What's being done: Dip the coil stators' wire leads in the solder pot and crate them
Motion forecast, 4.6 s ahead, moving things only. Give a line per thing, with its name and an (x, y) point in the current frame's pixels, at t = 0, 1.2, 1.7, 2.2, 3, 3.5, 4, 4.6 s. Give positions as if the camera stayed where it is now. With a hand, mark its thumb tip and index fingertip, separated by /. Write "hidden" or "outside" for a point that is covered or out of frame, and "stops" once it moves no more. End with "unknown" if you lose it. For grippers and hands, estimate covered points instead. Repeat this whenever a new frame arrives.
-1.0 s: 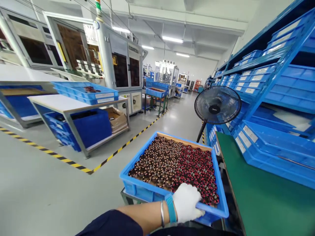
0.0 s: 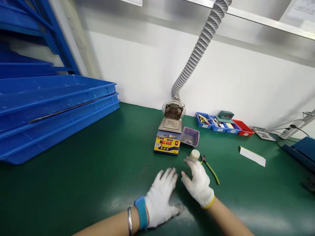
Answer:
left hand: (182, 207)/(178, 175) (185, 203)/(189, 189) (184, 199)/(189, 190) (186, 218)/(189, 189) stops
right hand: (185, 172)/(184, 160) (186, 122)/(184, 120) (185, 122)/(183, 121) (182, 123)/(181, 122) (180, 122)/(179, 121) (185, 122)/(183, 120) (184, 123)/(182, 121) (182, 125)/(180, 122)

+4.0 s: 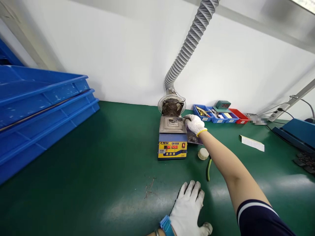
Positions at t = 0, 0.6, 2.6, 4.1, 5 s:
right hand: (187, 120)/(184, 118) (185, 123)/(181, 119) (183, 115)/(183, 114) (186, 122)/(182, 119) (186, 123)/(182, 119)

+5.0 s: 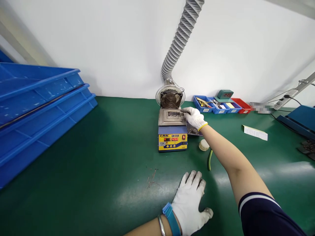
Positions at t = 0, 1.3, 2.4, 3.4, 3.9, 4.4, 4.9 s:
flat metal scraper: (177, 111) (167, 114) (179, 111) (180, 119) (178, 119) (183, 118) (203, 126)
right hand: (186, 115)/(181, 111) (168, 107)/(169, 106) (182, 104)/(182, 105) (185, 116)/(183, 117) (184, 118)/(183, 118) (190, 119)/(188, 118) (205, 128)/(203, 125)

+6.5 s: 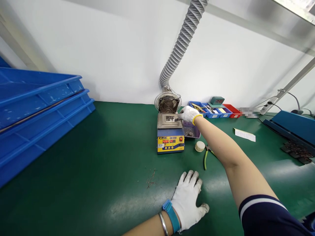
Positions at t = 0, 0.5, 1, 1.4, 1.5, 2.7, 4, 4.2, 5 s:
flat metal scraper: (177, 119) (176, 119) (177, 120) (180, 120) (178, 120) (177, 121) (195, 132) (194, 130) hidden
right hand: (180, 116)/(181, 117) (179, 121)/(178, 121) (179, 122)/(178, 121) (183, 120)/(182, 120) (182, 120)/(180, 120) (182, 122)/(181, 122) (200, 137)/(198, 135) (201, 136)/(198, 132) (200, 182)/(195, 172)

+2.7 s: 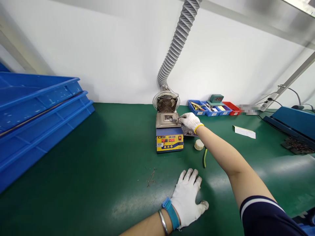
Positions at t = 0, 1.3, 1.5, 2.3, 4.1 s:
flat metal scraper: (176, 120) (194, 130) (193, 129) hidden hidden
bunch of thin wire scraps: (151, 178) (151, 178) (151, 178) hidden outside
left hand: (211, 206)/(203, 179) (210, 207)/(204, 182) (210, 207)/(205, 181) (169, 178)/(167, 168) unknown
right hand: (180, 120)/(180, 121) (199, 136)/(197, 133) (200, 134)/(197, 130) (199, 179)/(195, 170) outside

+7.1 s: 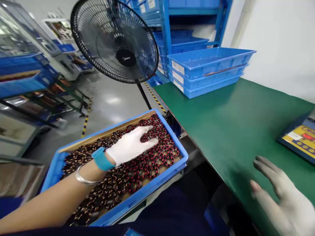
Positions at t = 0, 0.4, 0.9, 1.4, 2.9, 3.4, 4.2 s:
bunch of red coil stators: (170, 149) (170, 149) (169, 148) (172, 148) (164, 135) (185, 109) (272, 112)
left hand: (160, 140)/(155, 127) (174, 156)/(171, 145) (174, 149)/(170, 149) (175, 152)/(169, 149) (166, 142)/(166, 137) (188, 112)/(187, 109) (254, 114)/(255, 106)

